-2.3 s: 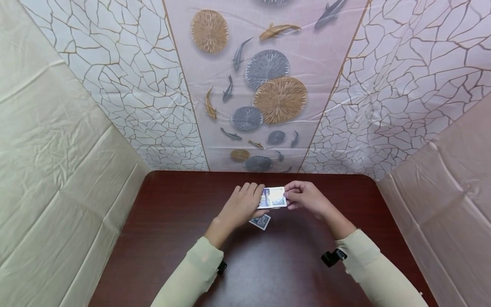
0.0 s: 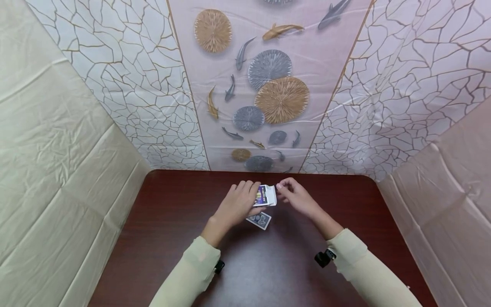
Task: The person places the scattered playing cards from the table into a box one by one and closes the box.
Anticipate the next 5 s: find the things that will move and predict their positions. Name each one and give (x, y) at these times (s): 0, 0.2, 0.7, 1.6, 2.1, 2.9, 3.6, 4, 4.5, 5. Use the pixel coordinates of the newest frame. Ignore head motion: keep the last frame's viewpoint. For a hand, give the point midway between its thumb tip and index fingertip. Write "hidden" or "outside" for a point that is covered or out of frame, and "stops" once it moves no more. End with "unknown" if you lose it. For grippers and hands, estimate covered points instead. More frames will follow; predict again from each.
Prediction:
blue-backed playing card: (259, 219) (259, 219) (259, 219) (257, 218) (257, 219) (256, 220) (265, 212) (275, 208) (285, 202) (291, 195)
right hand: (283, 186) (281, 188) (272, 201) (265, 218) (266, 218) (265, 216) (275, 208) (284, 205) (295, 199) (302, 193)

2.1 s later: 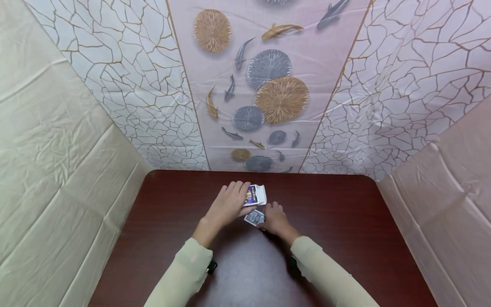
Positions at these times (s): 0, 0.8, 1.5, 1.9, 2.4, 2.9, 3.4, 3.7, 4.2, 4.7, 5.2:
purple and white card box: (250, 195) (250, 195) (251, 195) (252, 196) (254, 197) (258, 198) (259, 198) (260, 198) (259, 197) (261, 198) (264, 200)
blue-backed playing card: (257, 219) (256, 220) (265, 212) (275, 207) (284, 201) (291, 195) (287, 190) (285, 191) (282, 196) stops
left hand: (257, 194) (257, 194) (257, 194) (258, 195) (262, 197) (264, 198) (266, 197) (267, 197) (266, 196) (268, 198) (271, 199)
right hand: (266, 218) (265, 216) (275, 208) (284, 205) (294, 199) (302, 192) (299, 189) (297, 190) (294, 194) (293, 196) (290, 195)

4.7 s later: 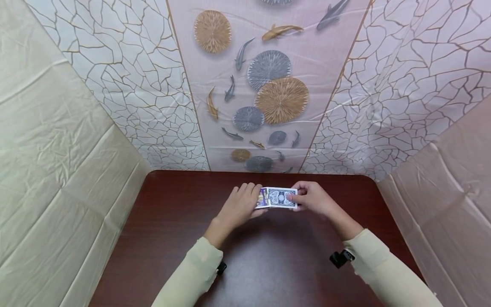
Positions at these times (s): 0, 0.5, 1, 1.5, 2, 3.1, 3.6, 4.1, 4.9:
right hand: (293, 196) (290, 195) (294, 193) (292, 196) (288, 197) (282, 194) (285, 191) (285, 197) (278, 195)

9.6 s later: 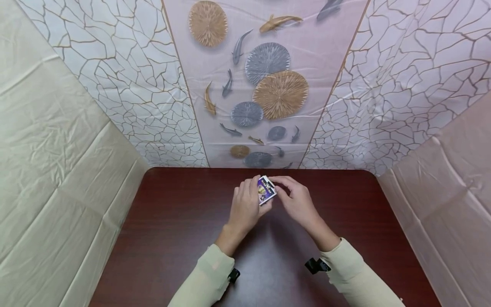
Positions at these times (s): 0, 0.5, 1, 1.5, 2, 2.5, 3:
purple and white card box: (264, 192) (261, 190) (260, 191) (262, 195) (261, 206) (262, 215) (261, 219)
left hand: (269, 187) (268, 187) (267, 188) (269, 193) (265, 202) (265, 209) (266, 212)
right hand: (276, 182) (278, 183) (275, 186) (278, 186) (292, 189) (299, 193) (304, 196)

